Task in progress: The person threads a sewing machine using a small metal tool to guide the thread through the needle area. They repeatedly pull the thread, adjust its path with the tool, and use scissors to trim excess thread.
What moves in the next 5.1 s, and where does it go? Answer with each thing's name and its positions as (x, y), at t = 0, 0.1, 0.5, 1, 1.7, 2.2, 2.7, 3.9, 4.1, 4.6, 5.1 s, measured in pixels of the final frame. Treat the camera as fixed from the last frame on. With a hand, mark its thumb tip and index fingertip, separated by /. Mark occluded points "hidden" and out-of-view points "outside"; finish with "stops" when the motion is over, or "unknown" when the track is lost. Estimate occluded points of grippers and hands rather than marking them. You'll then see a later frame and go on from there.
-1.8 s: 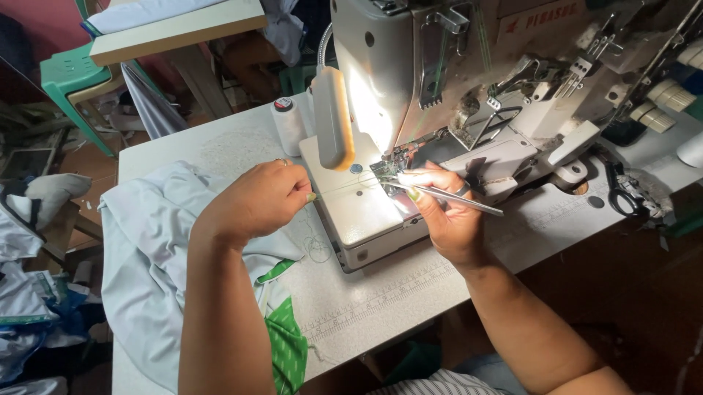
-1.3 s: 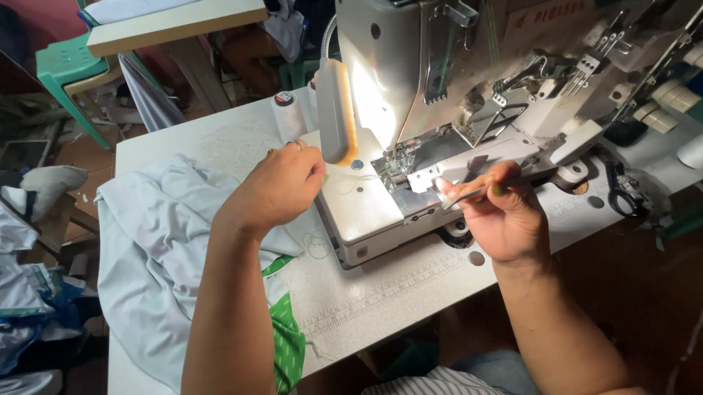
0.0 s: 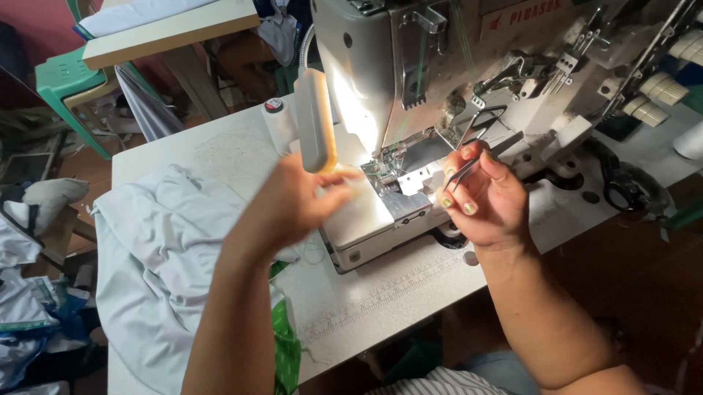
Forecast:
metal tweezers: (464, 167) (456, 169) (497, 201) (401, 193) (419, 216) (468, 241) (548, 266) (671, 309) (673, 305) (638, 207) (592, 212)
green thread: (365, 179) (366, 179) (375, 178) (371, 172) (378, 183) (373, 179) (337, 172) (333, 174) (336, 175) (363, 179) (378, 179)
left hand: (328, 183)/(327, 167) (384, 215)/(393, 184) (357, 173)/(361, 170) (347, 152)/(342, 161) (356, 183)/(344, 211) (349, 191)/(361, 171) (279, 168)/(280, 176) (290, 170)/(287, 175) (296, 177)/(306, 155) (340, 181)/(333, 185) (368, 177)/(355, 180)
right hand: (483, 155)/(468, 153) (475, 159)/(458, 156) (465, 199)/(455, 199) (375, 187)/(387, 204) (386, 205)/(389, 207) (425, 232)/(428, 236) (511, 282)/(510, 294) (652, 312)/(642, 310) (625, 310)/(606, 315) (579, 214)/(571, 209) (558, 228)/(574, 208)

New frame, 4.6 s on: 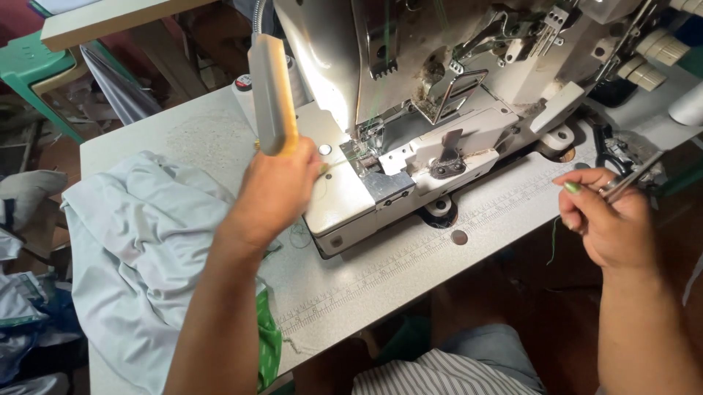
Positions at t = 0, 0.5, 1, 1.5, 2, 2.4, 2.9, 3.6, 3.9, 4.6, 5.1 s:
metal tweezers: (631, 179) (582, 187) (449, 175) (437, 173) (423, 180) (449, 155) (448, 166) (432, 170) (434, 177) (428, 174) (442, 143)
green thread: (343, 160) (358, 159) (339, 157) (357, 155) (353, 155) (353, 152) (353, 156) (353, 153) (351, 155) (348, 156) (360, 162)
left hand: (318, 163)/(311, 167) (347, 158)/(333, 162) (302, 153)/(300, 127) (338, 162)/(352, 146) (340, 164)/(353, 142) (336, 165)/(351, 143) (339, 154)/(344, 153) (343, 158)/(340, 162) (339, 161)/(337, 164) (336, 163)/(334, 165) (351, 168)/(359, 159)
right hand: (569, 188)/(561, 184) (545, 205)/(562, 184) (430, 175)/(437, 169) (411, 172)/(418, 164) (404, 172)/(405, 170) (424, 157)/(425, 150) (420, 165)/(428, 157) (400, 168)/(409, 168) (399, 172)/(408, 174) (389, 166)/(392, 171) (412, 151)/(418, 147)

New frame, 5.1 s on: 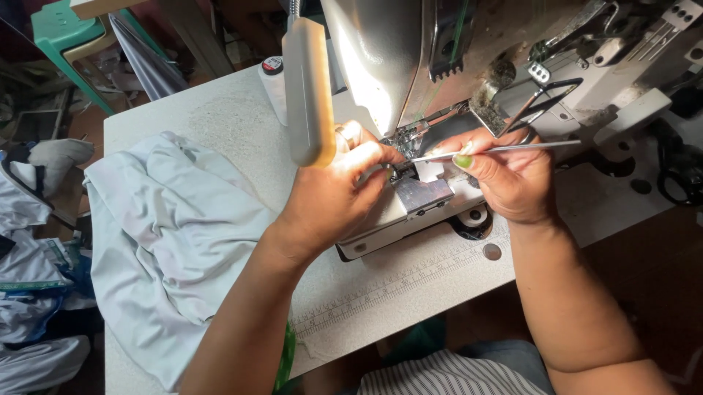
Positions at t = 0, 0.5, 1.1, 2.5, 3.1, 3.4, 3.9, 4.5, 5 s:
metal tweezers: (494, 150) (490, 159) (591, 213) (435, 169) (466, 172) (488, 181) (521, 210) (650, 229) (666, 196)
black scissors with cloth-wrapped handle: (676, 169) (676, 169) (676, 169) (676, 169) (676, 169) (676, 169) (676, 169) (676, 169) (695, 171)
green thread: (395, 165) (397, 165) (367, 156) (381, 155) (334, 158) (395, 157) (376, 155) (415, 163) (403, 177)
left hand: (386, 171)/(396, 163) (390, 166)/(384, 169) (173, 227)/(167, 226) (371, 161)/(360, 161) (278, 171)/(278, 149) (377, 182)/(389, 167) (351, 196)/(349, 186) (452, 215)/(474, 207) (453, 259)/(444, 269)
right hand: (457, 157)/(464, 153) (465, 169)/(476, 161) (572, 225)/(573, 209) (431, 152)/(425, 155) (452, 169)/(451, 169) (456, 179)/(461, 189) (478, 212)/(473, 227) (651, 237)/(622, 233) (691, 215)/(701, 162)

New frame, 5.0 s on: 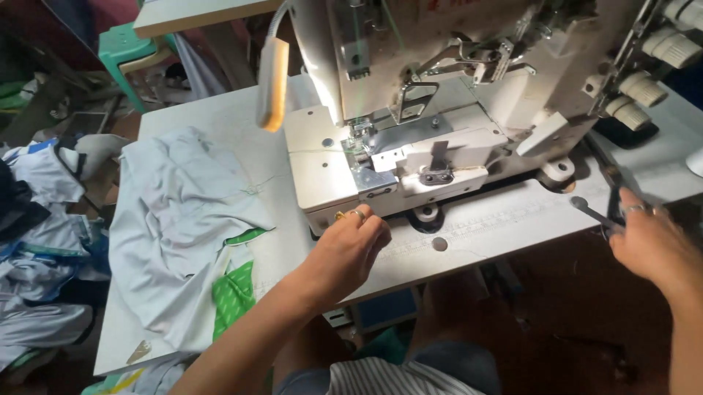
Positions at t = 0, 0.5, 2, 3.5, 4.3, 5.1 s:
metal tweezers: (599, 216) (556, 199) (556, 199) (462, 221) (443, 196) (440, 202)
black scissors with cloth-wrapped handle: (622, 195) (652, 317) (439, 207) stops
green thread: (349, 165) (350, 165) (333, 157) (350, 154) (348, 142) (349, 145)
left hand: (384, 234)/(376, 242) (363, 216)/(362, 220) (361, 210)/(365, 214) (356, 172)/(369, 166) (341, 145)/(346, 131) (339, 145)/(346, 144)
right hand: (618, 234)/(628, 189) (647, 349)/(645, 290) (511, 232)/(519, 165) (375, 181)/(377, 180) (370, 151)/(374, 155) (371, 156)/(374, 160)

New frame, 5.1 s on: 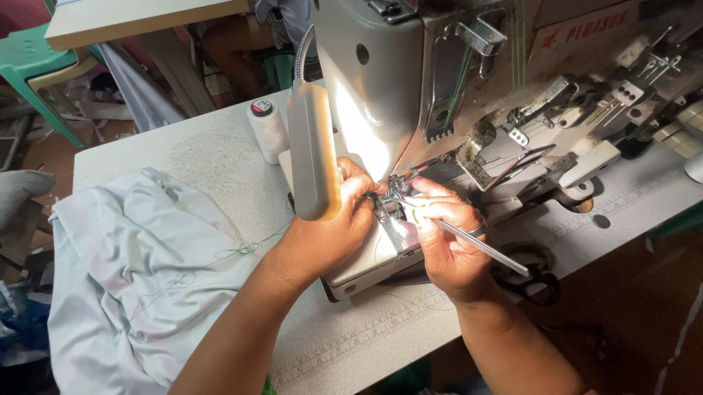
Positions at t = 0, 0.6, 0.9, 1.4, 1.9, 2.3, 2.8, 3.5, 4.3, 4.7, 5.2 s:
metal tweezers: (464, 235) (465, 237) (461, 236) (461, 237) (464, 238) (475, 238) (463, 250) (471, 249) (469, 233) stops
right hand: (420, 214)/(423, 218) (418, 214)/(421, 219) (420, 215)/(421, 218) (417, 215)/(419, 217) (418, 213)/(420, 218) (422, 214)/(426, 219) (414, 230)/(421, 233) (416, 227)/(423, 229) (420, 209)/(424, 216) stops

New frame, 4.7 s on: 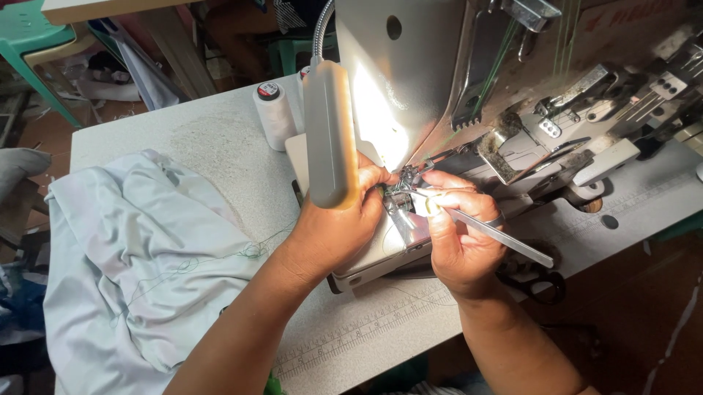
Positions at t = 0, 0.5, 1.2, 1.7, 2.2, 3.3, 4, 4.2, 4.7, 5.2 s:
metal tweezers: (481, 227) (480, 228) (478, 228) (486, 230) (486, 228) (488, 244) (491, 225) (491, 217) stops
left hand: (374, 186)/(392, 181) (374, 186)/(392, 182) (389, 182)/(382, 184) (389, 177)/(380, 182) (381, 183)/(379, 182) (389, 190)/(389, 209) (372, 184)/(381, 170) (374, 192)/(380, 166) (370, 179)/(375, 170) (380, 192)/(384, 182)
right hand: (432, 201)/(436, 208) (431, 201)/(435, 208) (431, 202)/(433, 207) (432, 206)/(440, 205) (435, 204)/(439, 208) (436, 221)/(446, 223) (439, 204)/(445, 209) (437, 195)/(444, 202) stops

